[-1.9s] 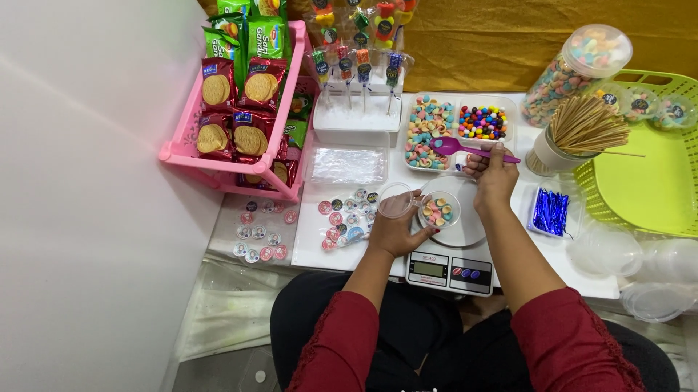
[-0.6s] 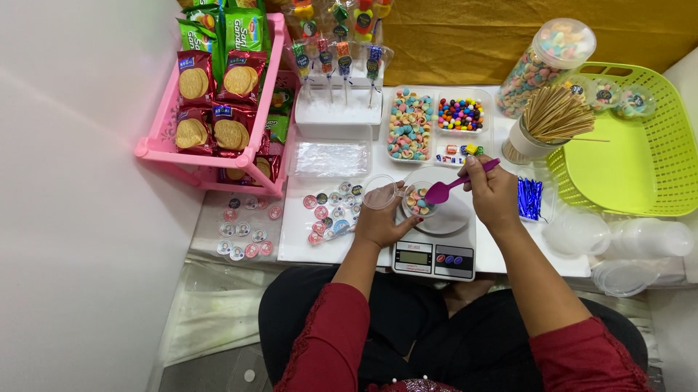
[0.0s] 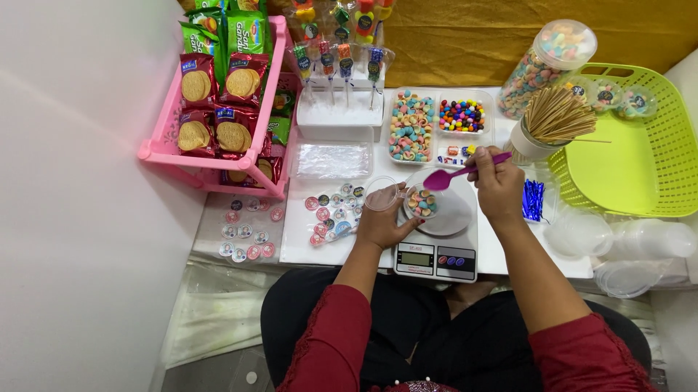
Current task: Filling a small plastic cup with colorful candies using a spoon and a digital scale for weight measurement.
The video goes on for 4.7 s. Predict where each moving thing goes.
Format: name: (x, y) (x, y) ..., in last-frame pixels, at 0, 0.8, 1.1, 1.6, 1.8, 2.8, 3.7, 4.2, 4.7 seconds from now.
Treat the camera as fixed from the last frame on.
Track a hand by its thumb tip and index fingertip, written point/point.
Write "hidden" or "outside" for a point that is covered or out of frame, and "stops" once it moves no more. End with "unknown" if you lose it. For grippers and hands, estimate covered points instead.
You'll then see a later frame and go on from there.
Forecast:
purple plastic spoon: (456, 174) (445, 131) (444, 131) (446, 129) (450, 135) (422, 143) (432, 159) (483, 149) (471, 150)
right hand: (481, 146)/(466, 165) (468, 129)/(457, 132) (467, 127)/(456, 131) (472, 126)/(463, 128) (481, 135)/(471, 135) (435, 166)/(422, 162) (439, 178)/(435, 169) (496, 150)/(492, 148) (482, 144)/(477, 146)

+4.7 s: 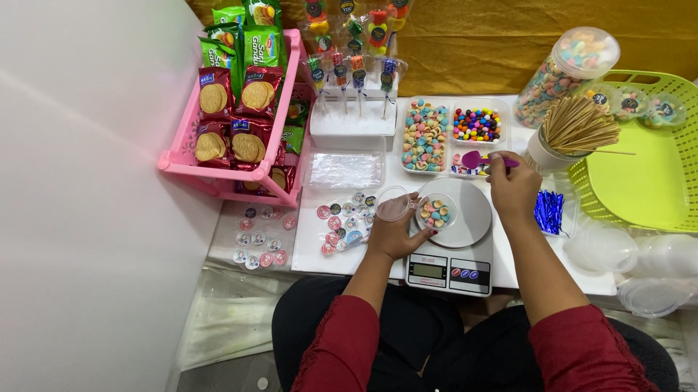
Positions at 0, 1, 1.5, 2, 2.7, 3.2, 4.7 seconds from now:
purple plastic spoon: (483, 161) (498, 171) (485, 207) (472, 218) (490, 188) (492, 164) (477, 199)
right hand: (495, 156)/(490, 158) (532, 176)/(522, 173) (517, 206)/(507, 204) (484, 219)/(477, 217) (512, 194)/(502, 191) (507, 163)/(501, 162) (514, 196)/(504, 194)

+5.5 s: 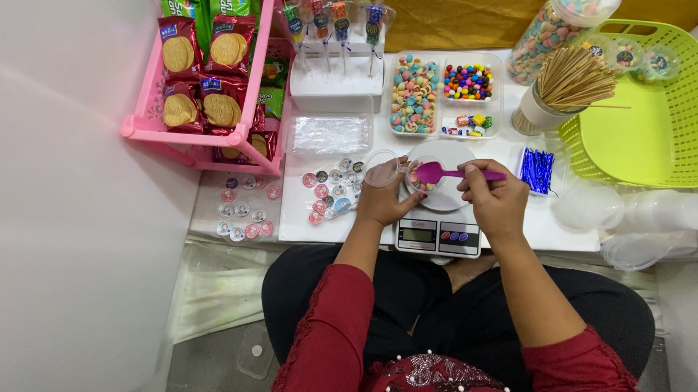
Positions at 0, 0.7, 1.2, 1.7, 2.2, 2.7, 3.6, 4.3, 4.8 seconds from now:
purple plastic spoon: (449, 173) (466, 127) (457, 106) (454, 106) (453, 102) (456, 94) (456, 98) (476, 141) (456, 173)
right hand: (470, 169)/(460, 170) (485, 125)/(476, 126) (478, 107)/(470, 105) (475, 106)/(467, 106) (474, 104)/(465, 101) (475, 97)/(467, 94) (483, 100)/(473, 96) (531, 121)/(501, 131) (483, 150)/(469, 165)

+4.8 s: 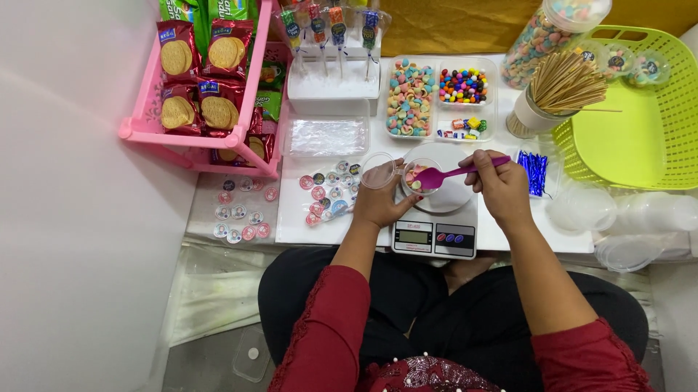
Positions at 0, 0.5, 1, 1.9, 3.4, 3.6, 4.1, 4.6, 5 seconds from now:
purple plastic spoon: (450, 173) (449, 175) (460, 124) (451, 102) (456, 158) (446, 161) (445, 164) (454, 117) (442, 105)
right hand: (477, 150)/(463, 165) (471, 154)/(459, 170) (485, 117)/(470, 123) (479, 90)/(463, 97) (470, 130)/(459, 150) (457, 132)/(452, 154) (454, 137)/(449, 158) (473, 104)/(463, 111) (461, 98)/(450, 103)

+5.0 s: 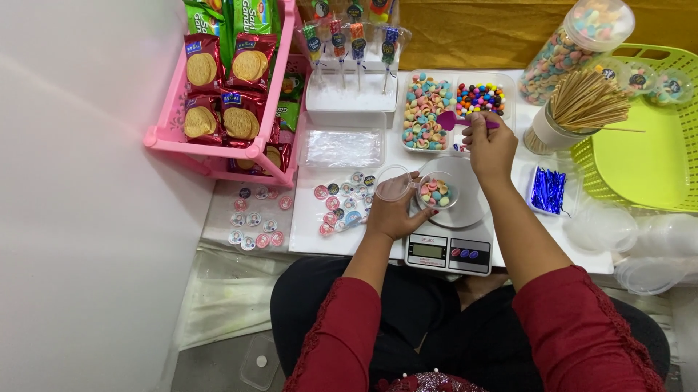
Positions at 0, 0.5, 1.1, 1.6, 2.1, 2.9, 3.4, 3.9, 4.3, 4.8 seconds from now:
purple plastic spoon: (460, 122) (461, 114) (467, 115) (466, 117) (479, 128) (495, 197) (490, 181) (463, 135) (454, 118) (447, 113)
right hand: (480, 116)/(468, 120) (474, 109)/(466, 113) (493, 107)/(479, 112) (498, 118)/(482, 117) (521, 130)/(503, 129) (531, 193)/(511, 200) (517, 182)/(499, 185) (474, 130)/(465, 135) (466, 114)/(458, 117) (453, 109)/(449, 115)

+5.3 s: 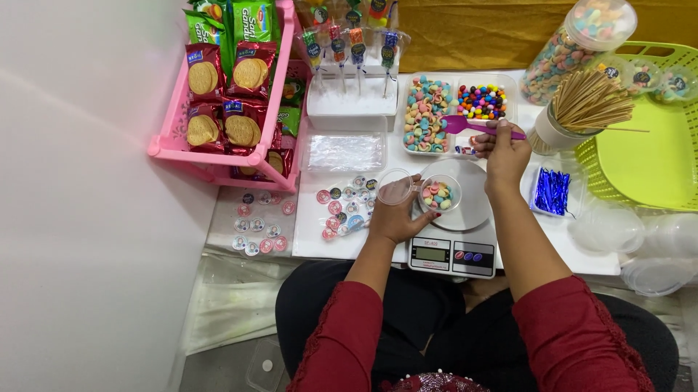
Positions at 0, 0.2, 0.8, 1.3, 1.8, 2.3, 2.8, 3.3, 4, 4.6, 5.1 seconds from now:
purple plastic spoon: (474, 127) (476, 130) (474, 132) (477, 140) (485, 186) (476, 203) (473, 203) (477, 138) (459, 123) (474, 135) (478, 185)
right hand: (505, 123)/(490, 125) (511, 130)/(496, 129) (508, 130)/(493, 130) (518, 139)/(501, 139) (526, 178)/(507, 186) (497, 194)/(482, 205) (492, 195)/(477, 205) (503, 135)/(487, 140) (485, 114)/(471, 120) (518, 134)/(497, 135) (521, 172)/(501, 181)

